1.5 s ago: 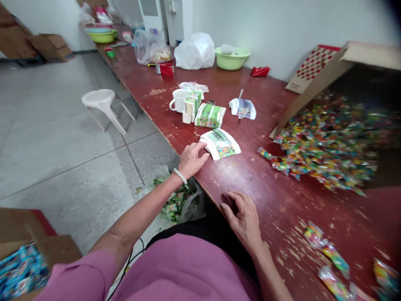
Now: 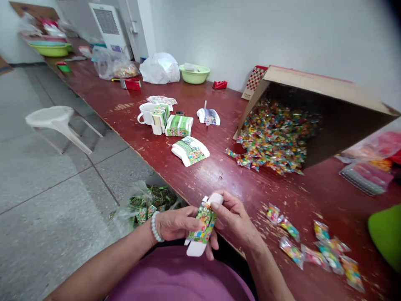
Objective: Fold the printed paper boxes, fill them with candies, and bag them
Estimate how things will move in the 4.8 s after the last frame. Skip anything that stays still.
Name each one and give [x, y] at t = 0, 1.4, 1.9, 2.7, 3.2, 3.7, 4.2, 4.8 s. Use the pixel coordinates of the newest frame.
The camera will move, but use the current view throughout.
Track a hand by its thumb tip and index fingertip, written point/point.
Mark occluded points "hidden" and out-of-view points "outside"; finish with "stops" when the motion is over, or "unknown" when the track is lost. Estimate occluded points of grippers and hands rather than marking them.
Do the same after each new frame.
green printed paper box: [204, 224] [204, 223] [201, 221] [207, 203] [209, 206] [207, 217] [202, 217] [204, 215]
left hand: [200, 226]/[223, 233] [209, 239]/[212, 244] [205, 233]/[205, 241] [216, 218]/[213, 211] [213, 208]/[206, 186] [211, 207]/[210, 203] [205, 190]/[217, 201] [209, 193]/[219, 200]

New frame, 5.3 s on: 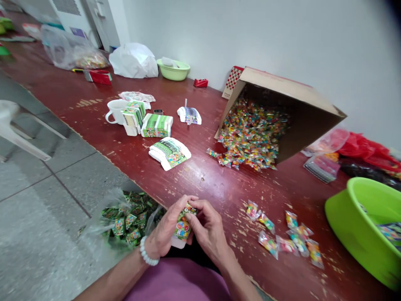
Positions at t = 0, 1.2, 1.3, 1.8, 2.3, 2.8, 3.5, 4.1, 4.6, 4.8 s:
green printed paper box: [184, 224] [170, 218] [177, 219] [184, 224] [177, 225] [175, 229] [176, 233] [176, 229] [163, 236] [144, 231]
clear packet of colorful candies: hidden [208, 185] [205, 191] [192, 210] hidden hidden hidden hidden hidden hidden
left hand: [188, 200]/[196, 199] [173, 223]/[175, 212] [181, 223]/[185, 211] [189, 223]/[193, 214] [184, 205]/[190, 209] [181, 201]/[194, 203] [184, 206]/[194, 208] [181, 205]/[188, 205] [164, 208]/[178, 209] [143, 213]/[152, 206]
right hand: [187, 218]/[186, 209] [217, 183]/[216, 185] [213, 188]/[213, 190] [203, 207]/[200, 203] unknown

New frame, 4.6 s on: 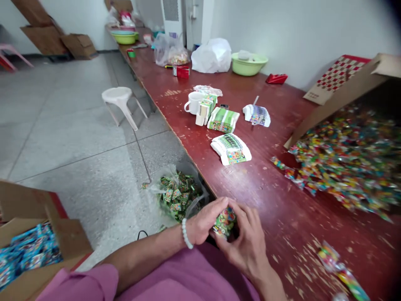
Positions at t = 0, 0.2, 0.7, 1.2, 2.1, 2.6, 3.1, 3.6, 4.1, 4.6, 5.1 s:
green printed paper box: [224, 222] [205, 208] hidden hidden hidden hidden hidden hidden hidden hidden hidden
green printed paper box: hidden hidden [233, 148] [239, 150] [243, 206] [250, 227] [250, 229] [245, 217] [254, 211] [259, 211] [250, 229]
left hand: [230, 197]/[240, 204] [209, 193]/[213, 190] [221, 150]/[221, 142] [243, 162]/[236, 151] [242, 203]/[231, 195] [257, 235]/[259, 243] [262, 249]/[255, 249] [255, 244]/[254, 235] [263, 223]/[257, 223] [253, 213]/[250, 189] [260, 217]/[258, 215]
right hand: [217, 227]/[227, 200] [207, 222]/[221, 191] [227, 205]/[225, 196] [229, 203]/[226, 197] [260, 200]/[258, 191] [262, 217]/[275, 196] [258, 227]/[257, 223] [255, 224]/[256, 214] [267, 213]/[256, 207] [269, 213]/[269, 203] [264, 218]/[260, 220]

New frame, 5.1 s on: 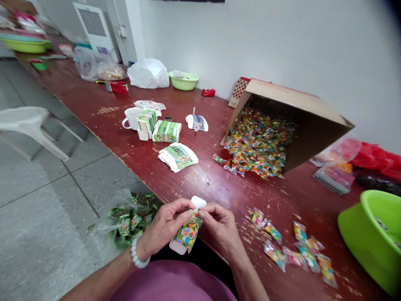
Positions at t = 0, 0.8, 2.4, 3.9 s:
green printed paper box: [189, 228] [185, 226] [180, 217] [181, 229]
clear packet of colorful candies: [218, 159] [218, 159] [218, 159] [189, 206]
left hand: [195, 214]/[197, 213] [186, 200]/[197, 222] unknown
right hand: [200, 213]/[200, 217] [196, 211]/[194, 216] [190, 211]/[182, 207] [191, 203]/[192, 198]

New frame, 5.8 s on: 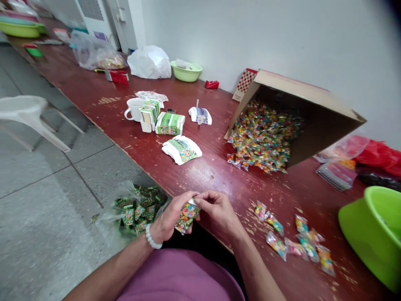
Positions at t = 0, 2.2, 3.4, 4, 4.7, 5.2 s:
green printed paper box: hidden [179, 151] [184, 210] [187, 211] [191, 217] [189, 212]
left hand: [194, 192]/[202, 195] [143, 188]/[144, 186] [185, 216]/[195, 216] [188, 222]/[201, 221] [196, 231]/[198, 230] [203, 221]/[201, 222]
right hand: [195, 197]/[194, 204] [184, 195]/[182, 188] unknown

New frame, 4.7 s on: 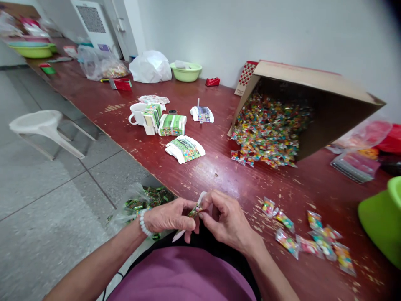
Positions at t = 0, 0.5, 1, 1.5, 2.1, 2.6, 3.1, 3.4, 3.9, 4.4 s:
green printed paper box: [193, 215] [192, 210] [203, 202] [202, 212] [199, 209] [192, 209] [188, 212] [195, 208] [188, 189] [176, 206]
clear packet of colorful candies: [235, 156] [235, 156] [235, 156] [235, 156] [235, 156] [235, 156] [235, 156] [235, 156] [233, 154] [220, 181]
left hand: [198, 229]/[202, 227] [206, 219]/[204, 220] [206, 203]/[196, 181] [205, 206]/[205, 198] [203, 199]/[199, 184] [198, 186]/[208, 193] [196, 185]/[206, 201] [201, 185]/[207, 190] [193, 183]/[186, 176] [177, 206]/[173, 201]
right hand: [205, 214]/[204, 215] [203, 204]/[206, 198] [213, 195]/[215, 182] [212, 196]/[211, 202] [210, 194]/[210, 196] [199, 194]/[201, 197] [199, 202]/[195, 199] [201, 197]/[196, 190] [227, 164]/[229, 155] [229, 183]/[229, 178]

